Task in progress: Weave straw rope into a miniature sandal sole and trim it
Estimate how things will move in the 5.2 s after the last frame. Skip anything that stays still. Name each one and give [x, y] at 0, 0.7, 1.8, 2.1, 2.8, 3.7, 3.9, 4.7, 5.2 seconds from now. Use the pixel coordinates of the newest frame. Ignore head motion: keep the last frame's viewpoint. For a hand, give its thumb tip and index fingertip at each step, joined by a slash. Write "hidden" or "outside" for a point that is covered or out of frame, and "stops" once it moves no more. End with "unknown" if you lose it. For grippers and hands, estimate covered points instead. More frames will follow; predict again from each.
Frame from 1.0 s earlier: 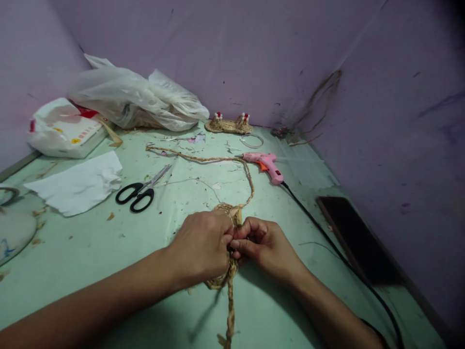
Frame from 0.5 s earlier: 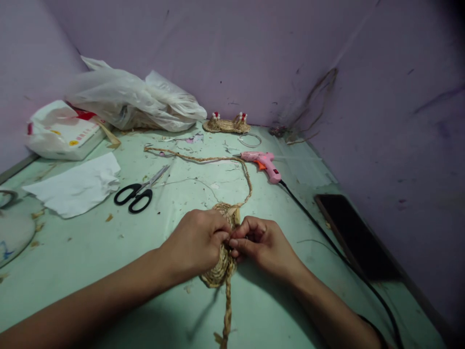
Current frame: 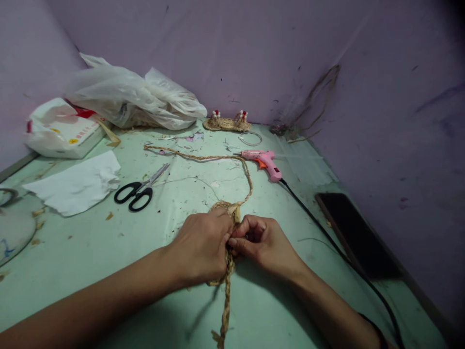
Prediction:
short braided straw rope: [227, 293] [229, 294] [227, 292] [226, 292] [212, 296] stops
thin dark thread: hidden hidden [225, 222] hidden hidden [225, 214] [227, 215] [238, 218] [239, 227]
left hand: [225, 239]/[227, 243] [225, 233]/[232, 245] [226, 219]/[222, 225] [237, 233]/[236, 242] [195, 186]/[200, 172] [220, 218]/[226, 227] [216, 214]/[217, 227] [241, 216]/[227, 230] [236, 226]/[230, 242]
right hand: [226, 245]/[240, 241] [228, 239]/[240, 239] [224, 237]/[237, 232] [222, 240]/[231, 239] [257, 211]/[248, 206] [238, 225]/[227, 214] [234, 229]/[223, 210] [241, 223]/[238, 221] [241, 230]/[237, 236]

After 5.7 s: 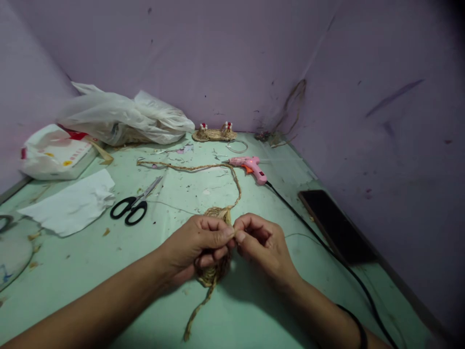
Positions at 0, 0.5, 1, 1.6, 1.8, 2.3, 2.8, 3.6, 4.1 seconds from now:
short braided straw rope: [208, 296] [208, 296] [206, 295] [231, 305] [231, 302] [251, 299] [230, 290] [231, 293] [207, 292]
thin dark thread: [235, 235] [218, 181] hidden hidden hidden hidden hidden hidden hidden
left hand: [238, 231]/[229, 246] [164, 169]/[159, 183] [199, 224]/[202, 232] [217, 222]/[214, 249] [223, 234]/[218, 239] [218, 241]/[218, 253] [218, 240]/[215, 248] [219, 240]/[215, 248] [214, 241]/[214, 248]
right hand: [234, 236]/[235, 240] [273, 194]/[278, 213] [209, 262]/[224, 266] [220, 263]/[221, 273] [222, 261]/[222, 271] [221, 255]/[229, 253] [228, 254]/[238, 251] [233, 246]/[231, 250] [224, 252]/[224, 260]

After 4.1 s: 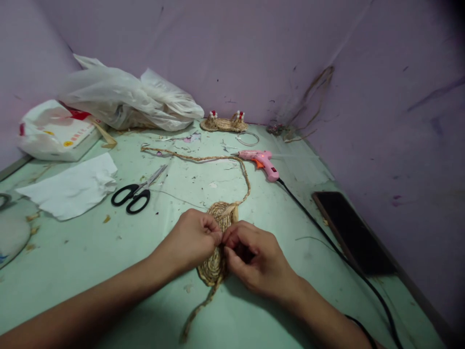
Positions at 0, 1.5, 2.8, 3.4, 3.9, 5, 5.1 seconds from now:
short braided straw rope: [211, 294] [212, 299] [223, 301] [224, 299] [222, 304] [215, 303] [214, 302]
left hand: [220, 237]/[220, 245] [207, 203]/[207, 179] [225, 252]/[215, 261] [221, 252]/[213, 262] [220, 253]/[210, 260] [215, 252]/[211, 259] [218, 250]/[214, 255]
right hand: [231, 251]/[232, 260] [220, 242]/[227, 243] [228, 241]/[230, 234] [239, 242]/[230, 240] [230, 248]/[222, 253] [231, 254]/[227, 258] [231, 253]/[227, 255]

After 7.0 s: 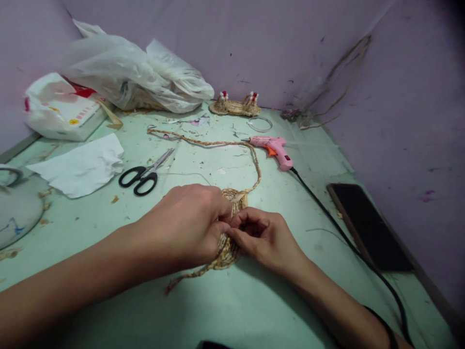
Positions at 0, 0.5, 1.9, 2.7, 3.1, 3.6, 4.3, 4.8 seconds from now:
short braided straw rope: [207, 269] [211, 270] [212, 271] [211, 272] [207, 273] [231, 244] [230, 246] [229, 248]
left hand: [218, 228]/[219, 237] [238, 197]/[248, 189] [221, 231]/[224, 239] [225, 224]/[230, 233] [222, 228]/[231, 235] [223, 247]/[213, 257] [222, 237]/[223, 247] [226, 232]/[228, 237]
right hand: [231, 233]/[232, 234] [231, 231]/[237, 233] [233, 234]/[239, 232] [239, 232]/[240, 237] [233, 230]/[237, 234] [234, 234]/[239, 235] [241, 239]/[236, 246] [233, 232]/[241, 233]

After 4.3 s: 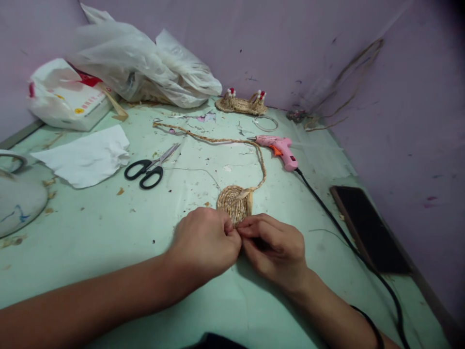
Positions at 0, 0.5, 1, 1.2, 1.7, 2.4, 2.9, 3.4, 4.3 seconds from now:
short braided straw rope: [236, 242] [235, 244] [238, 244] [240, 243] [241, 241] [216, 263] stops
left hand: [228, 233]/[228, 243] [231, 228]/[233, 234] [233, 228]/[235, 238] [233, 230]/[234, 239] [230, 233]/[230, 245] [234, 220]/[239, 228] [240, 214]/[232, 228] [233, 219]/[253, 221] [226, 223]/[224, 233]
right hand: [247, 236]/[242, 242] [239, 229]/[247, 230] [239, 230]/[249, 229] [241, 230]/[250, 229] [242, 232]/[247, 230] [246, 232]/[245, 234] stops

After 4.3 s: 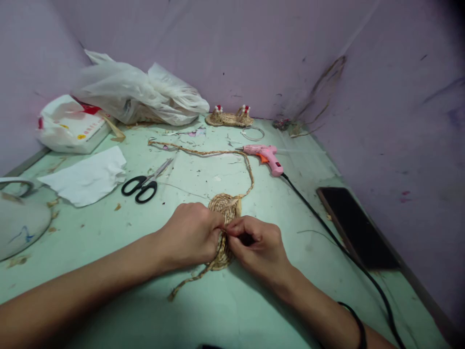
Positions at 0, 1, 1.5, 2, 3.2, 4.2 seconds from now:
short braided straw rope: [207, 269] [208, 268] [210, 260] [213, 260] [219, 262] [210, 268]
thin dark thread: hidden [278, 205] [266, 204] [263, 205] [273, 207] [273, 206]
left hand: [214, 231]/[214, 241] [222, 183]/[232, 186] [220, 222]/[230, 232] [215, 227]/[221, 236] [204, 243]/[212, 242] [206, 246]/[215, 246]
right hand: [236, 236]/[231, 242] [234, 235]/[230, 239] [231, 234]/[226, 241] [230, 235]/[223, 237] [234, 240]/[226, 243] [224, 243]/[225, 243]

